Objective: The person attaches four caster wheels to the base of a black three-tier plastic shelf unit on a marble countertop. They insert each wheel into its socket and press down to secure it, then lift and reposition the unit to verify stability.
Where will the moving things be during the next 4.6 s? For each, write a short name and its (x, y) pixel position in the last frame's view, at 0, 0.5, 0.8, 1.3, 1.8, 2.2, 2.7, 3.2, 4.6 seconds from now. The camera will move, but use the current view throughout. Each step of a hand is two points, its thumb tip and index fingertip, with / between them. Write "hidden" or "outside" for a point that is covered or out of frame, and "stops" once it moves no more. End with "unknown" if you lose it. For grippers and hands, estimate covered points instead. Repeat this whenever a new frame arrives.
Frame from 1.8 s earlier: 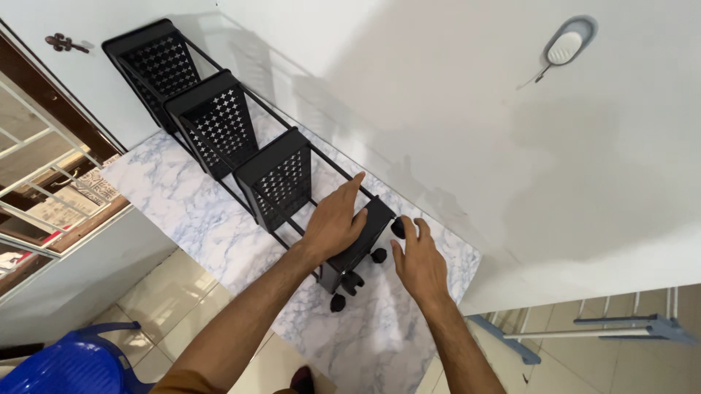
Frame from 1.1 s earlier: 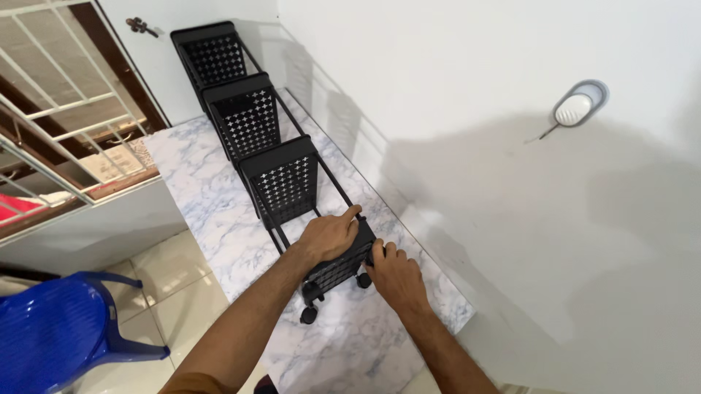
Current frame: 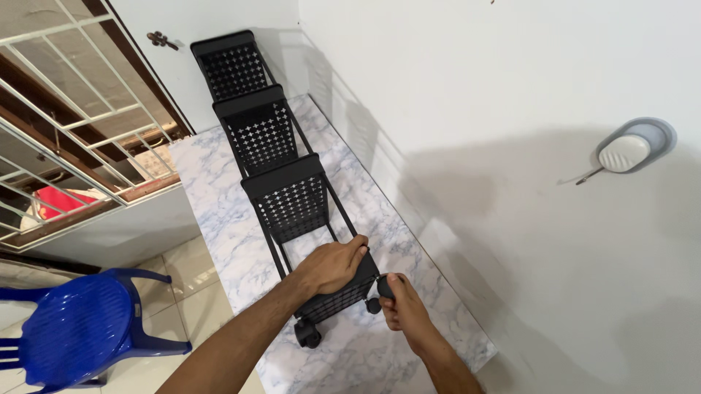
black tiered shelf cart with caster wheels: (280, 180) (279, 185) (283, 183) (281, 186) (285, 188) (281, 187) (271, 191) (297, 193) (307, 200)
left hand: (364, 249)/(361, 247) (347, 244)/(349, 231) (300, 246)/(298, 229) (314, 291)/(306, 278) (320, 291)/(303, 290) (313, 289)/(316, 274) (301, 328)/(304, 298) (299, 315)/(292, 311) (321, 306)/(315, 306)
right hand: (392, 274)/(382, 283) (397, 284)/(415, 271) (317, 336)/(346, 293) (315, 341)/(323, 303) (309, 343)/(323, 300) (300, 339)/(319, 297) (300, 330)/(313, 285) (367, 295)/(374, 263) (420, 289)/(420, 271)

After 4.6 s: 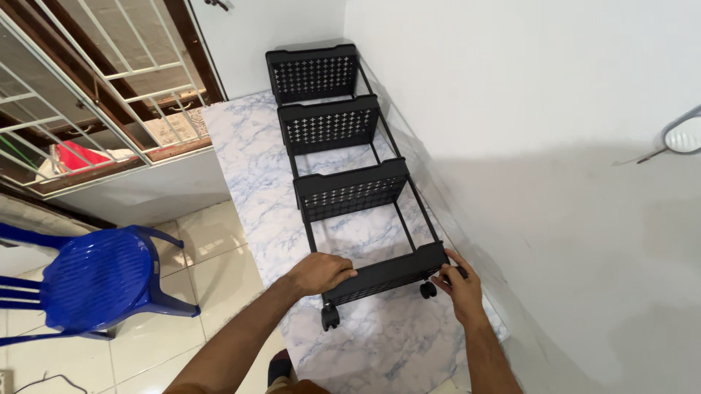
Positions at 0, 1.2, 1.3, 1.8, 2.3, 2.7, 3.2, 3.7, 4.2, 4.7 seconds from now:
black tiered shelf cart with caster wheels: (345, 173) (340, 175) (339, 175) (340, 166) (341, 159) (337, 160) (339, 161) (339, 159) (335, 159) (330, 163)
left hand: (355, 273)/(347, 274) (327, 283)/(330, 268) (322, 286)/(329, 269) (317, 281)/(322, 264) (319, 279)/(322, 264) (318, 280)/(322, 265) (318, 280)/(322, 264) (317, 276)/(322, 261) (311, 268)/(315, 237) (310, 282)/(307, 278)
right hand: (446, 268)/(446, 251) (351, 333)/(376, 304) (326, 341)/(354, 307) (323, 315)/(340, 289) (347, 304)/(366, 294) (311, 314)/(353, 291) (319, 320)/(343, 306) (339, 302)/(331, 308) (318, 307)/(346, 271) (313, 310)/(341, 268)

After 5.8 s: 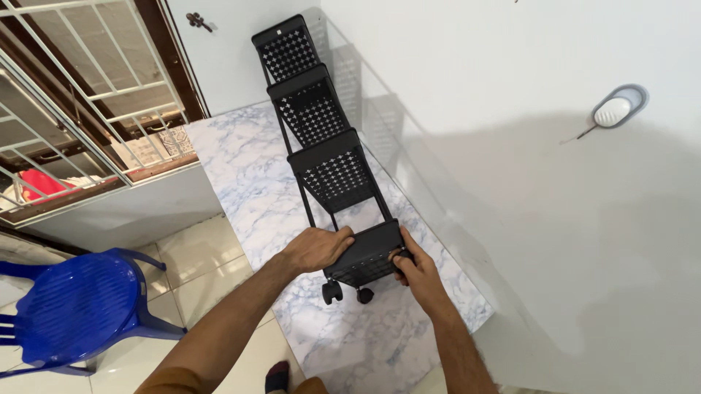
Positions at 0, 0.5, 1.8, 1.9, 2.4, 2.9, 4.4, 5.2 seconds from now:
black tiered shelf cart with caster wheels: (326, 159) (334, 155) (332, 149) stops
left hand: (350, 241)/(344, 240) (355, 234)/(345, 239) (360, 228)/(343, 235) (359, 228)/(341, 237) (359, 230)/(345, 238) (360, 230)/(342, 239) (359, 229)/(339, 240) (338, 237)/(326, 210)
right hand: (398, 259)/(401, 229) (420, 246)/(419, 218) (378, 263)/(397, 241) (353, 286)/(377, 265) (342, 279)/(361, 280) (363, 263)/(351, 286) (337, 276)/(359, 279) (334, 269)/(366, 270)

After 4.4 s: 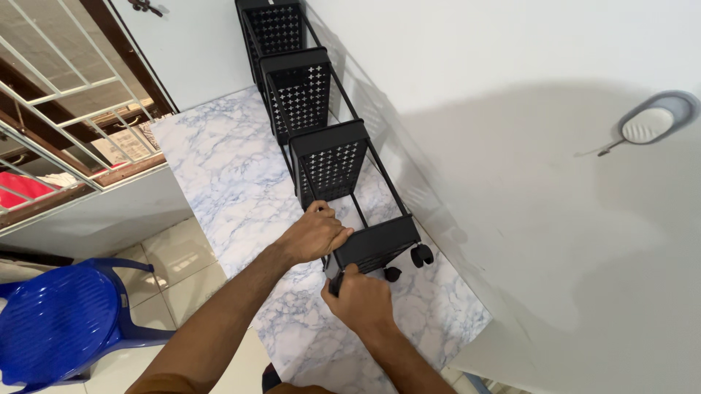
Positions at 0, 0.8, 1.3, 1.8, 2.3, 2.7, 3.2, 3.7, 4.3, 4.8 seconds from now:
black tiered shelf cart with caster wheels: (322, 144) (321, 145) (320, 139) (317, 147) (311, 161) (304, 170) (303, 173) (303, 177) (304, 172) (306, 172)
left hand: (351, 233)/(330, 244) (328, 242)/(315, 212) (289, 261)/(292, 252) (296, 260)/(294, 249) (296, 265)/(278, 248) (269, 259)/(254, 243) (274, 253)/(261, 239) (280, 248)/(265, 235) (287, 247)/(278, 233) (296, 256)/(283, 238)
right hand: (328, 283)/(351, 286) (325, 278)/(358, 278) (319, 226)/(332, 197) (336, 229)/(337, 206) (353, 236)/(356, 208) (373, 233)/(373, 212) (394, 236)/(392, 218) (391, 235)/(391, 220) (395, 226)/(394, 213) (372, 243)/(375, 228)

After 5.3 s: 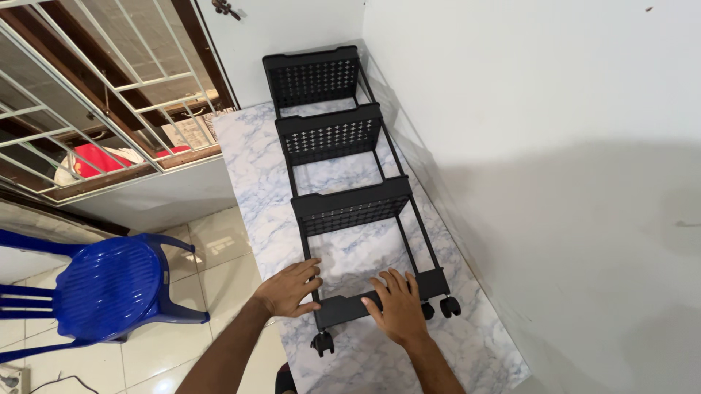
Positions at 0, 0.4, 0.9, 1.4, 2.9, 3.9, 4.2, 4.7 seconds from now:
black tiered shelf cart with caster wheels: (345, 186) (343, 184) (345, 185) (342, 184) (341, 183) (337, 167) (349, 164) (358, 161)
left hand: (319, 307)/(318, 283) (318, 307)/(315, 286) (315, 316)/(319, 273) (307, 315)/(317, 281) (304, 303)/(291, 270) (313, 263)/(309, 236) (328, 249)/(326, 225) (354, 239)/(350, 226)
right hand: (364, 299)/(373, 279) (367, 297)/(367, 285) (331, 309)/(334, 295) (312, 314)/(323, 305) (320, 294)/(328, 273) (390, 246)/(389, 232) (408, 240)/(405, 228) (422, 233)/(418, 223)

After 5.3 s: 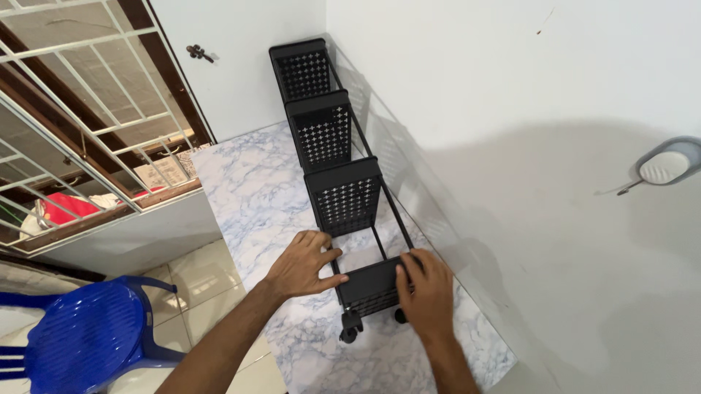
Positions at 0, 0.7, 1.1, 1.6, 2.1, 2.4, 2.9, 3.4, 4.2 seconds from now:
black tiered shelf cart with caster wheels: (337, 181) (336, 179) (341, 176) (340, 180) (344, 181) (343, 178) (345, 191) (340, 197) (340, 199)
left hand: (345, 279)/(337, 252) (359, 271)/(342, 260) (364, 268)/(345, 263) (364, 266)/(355, 237) (307, 293)/(296, 271) (311, 289)/(300, 267) (323, 199)/(310, 185) (326, 181)/(320, 182) (331, 184)/(322, 178)
right hand: (398, 271)/(404, 254) (350, 327)/(371, 304) (353, 313)/(363, 309) (373, 303)/(382, 304) (357, 262)/(367, 250) (353, 254)/(362, 251) (348, 272)/(356, 281) (345, 295)/(349, 293) (360, 301)/(364, 295)

